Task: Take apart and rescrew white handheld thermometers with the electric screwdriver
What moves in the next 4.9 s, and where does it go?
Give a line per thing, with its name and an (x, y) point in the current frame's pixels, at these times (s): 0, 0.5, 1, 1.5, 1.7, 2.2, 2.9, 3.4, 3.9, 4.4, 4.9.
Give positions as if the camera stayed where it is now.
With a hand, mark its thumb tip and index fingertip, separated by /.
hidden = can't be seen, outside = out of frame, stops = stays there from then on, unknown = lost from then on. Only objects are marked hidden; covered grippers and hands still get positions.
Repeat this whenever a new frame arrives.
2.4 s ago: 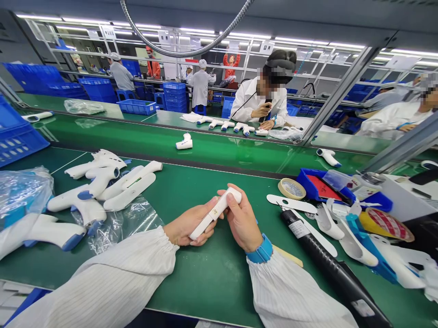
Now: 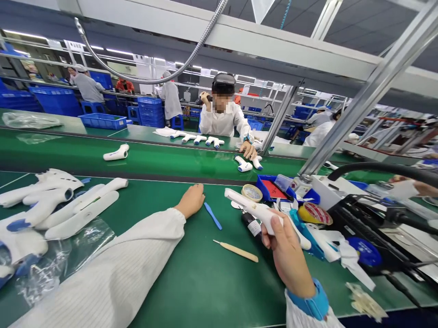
white handheld thermometer body: (264, 215) (250, 248) (193, 233) (194, 231) (191, 232) (191, 233) (190, 234) (191, 233) (189, 229) (187, 227) (186, 227)
black electric screwdriver: (253, 225) (253, 225) (269, 264) (309, 229) (286, 221) (241, 210) (236, 214) (242, 216) (259, 224) (238, 236) (226, 239)
left hand: (209, 196)/(207, 192) (248, 263)/(248, 251) (194, 216)/(205, 223) (189, 215)/(204, 222) (188, 215)/(202, 222) (188, 218)/(201, 228) (186, 218)/(199, 229) (188, 217)/(201, 228) (200, 231)/(203, 223) (198, 229)/(199, 221) (197, 229)/(197, 221)
right hand: (273, 214)/(263, 211) (263, 246)/(255, 233) (284, 255)/(259, 240) (308, 229)/(316, 205) (332, 223)/(283, 192) (265, 219)/(233, 189) (259, 222)/(225, 194) (273, 221)/(231, 202) (307, 239)/(250, 203) (280, 250)/(230, 212) (271, 263)/(220, 224)

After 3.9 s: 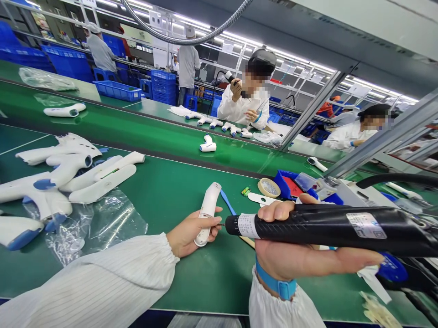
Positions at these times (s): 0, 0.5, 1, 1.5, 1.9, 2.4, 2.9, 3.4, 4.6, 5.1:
white handheld thermometer body: (207, 213) (204, 211) (203, 211) (211, 218) (225, 214) (267, 166) (223, 216) (214, 229) (199, 216) (197, 214)
black electric screwdriver: (322, 229) (303, 240) (295, 242) (346, 263) (426, 297) (395, 320) (319, 263) (295, 250) stops
blue plastic pry tool: (228, 202) (228, 202) (228, 202) (228, 202) (228, 202) (228, 202) (228, 202) (228, 202) (221, 197) (213, 202)
left hand: (220, 217)/(220, 210) (217, 215)/(216, 207) (216, 215)/(215, 207) (229, 228)/(225, 216) (245, 229)/(237, 217) (285, 175)/(276, 171) (232, 211)/(244, 216) (214, 233)/(204, 237) (210, 207)/(203, 200) (207, 200)/(200, 196)
right hand: (399, 260)/(301, 201) (360, 267)/(280, 208) (353, 282)/(267, 219) unknown

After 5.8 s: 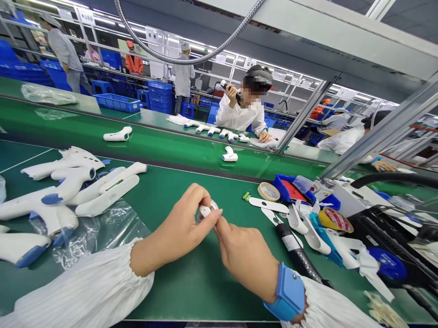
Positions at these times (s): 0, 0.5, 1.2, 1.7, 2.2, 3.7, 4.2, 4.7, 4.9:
white handheld thermometer body: (207, 215) (206, 229) (209, 209) (208, 232) (204, 224) (202, 214) (205, 192) (198, 193) (200, 204)
blue plastic pry tool: (218, 214) (219, 217) (222, 212) (223, 208) hidden (228, 211) (234, 200) stops
left hand: (215, 206)/(208, 209) (221, 209)/(212, 211) (219, 205)/(210, 208) (221, 233)/(218, 214) (209, 233)/(218, 219) (208, 197)/(203, 194) (202, 215)/(201, 200) (207, 215)/(206, 204) (206, 217)/(212, 210)
right hand: (220, 229)/(216, 228) (225, 224)/(229, 232) (216, 225)/(217, 226) (234, 209)/(228, 209) (219, 219)/(216, 224) (232, 216)/(231, 222) (206, 203)/(199, 208) (190, 228)/(193, 210) (195, 233)/(191, 214)

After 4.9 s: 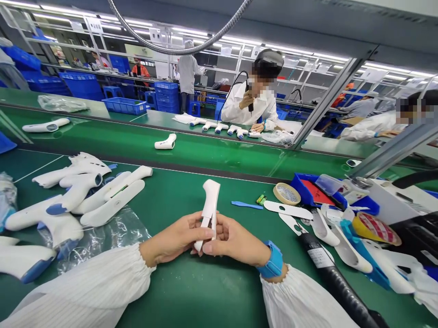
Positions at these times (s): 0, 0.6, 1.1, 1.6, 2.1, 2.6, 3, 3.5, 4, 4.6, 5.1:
white handheld thermometer body: (208, 214) (198, 207) (198, 200) (191, 204) (193, 209) (193, 206) (196, 197) (204, 201) (206, 202) (191, 196) (197, 207)
white oblong thermometer front panel: (214, 221) (206, 217) (204, 202) (223, 207) (218, 201) (221, 208) (189, 223) (184, 235) (196, 240) (194, 225) (205, 230)
small yellowish button piece: hidden hidden hidden hidden hidden hidden hidden hidden hidden (226, 213) outside
left hand: (216, 231)/(222, 220) (197, 198)/(215, 215) (192, 193)/(202, 219) (193, 191)/(199, 202) (193, 196)/(198, 210) (190, 193)/(197, 206) (198, 204)/(202, 203) (207, 223)/(197, 235) (210, 217)/(208, 224) (200, 204)/(199, 205) unknown
right hand: (203, 251)/(198, 225) (194, 234)/(198, 222) (191, 210)/(191, 204) (217, 207)/(217, 226) (216, 211)/(216, 216) (219, 203)/(214, 212) (200, 233)/(195, 218) (205, 218)/(202, 215) (210, 216)/(206, 222) (230, 214)/(228, 220) outside

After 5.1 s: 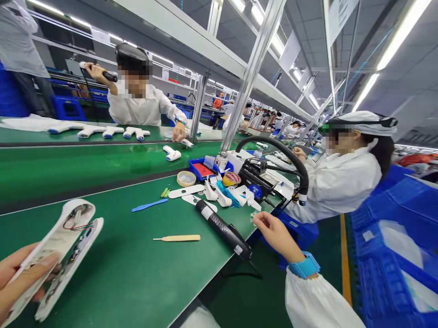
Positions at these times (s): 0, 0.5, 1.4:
white handheld thermometer body: (55, 249) (74, 256) (75, 253)
white oblong thermometer front panel: (76, 269) (100, 262) (93, 287)
right hand: (254, 217)/(254, 223) (240, 209)/(242, 210) (87, 243)/(88, 251)

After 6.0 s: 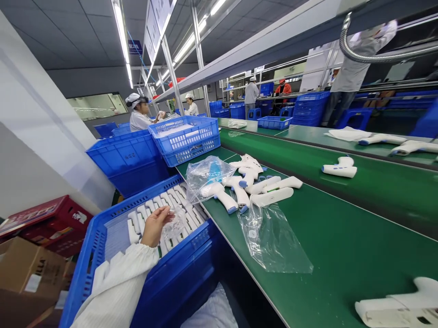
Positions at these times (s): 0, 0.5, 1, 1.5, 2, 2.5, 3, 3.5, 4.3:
white handheld thermometer body: (404, 305) (404, 305) (404, 305) (404, 305) (404, 305) (415, 309) (427, 317) (431, 320) (431, 320)
small white button piece: hidden (200, 225) (322, 323) outside outside outside outside outside outside
left hand: (171, 206)/(172, 209) (198, 230)/(195, 222) (315, 321)/(324, 301) outside outside outside/(426, 273) outside/(427, 281) outside/(436, 286) outside/(437, 287)

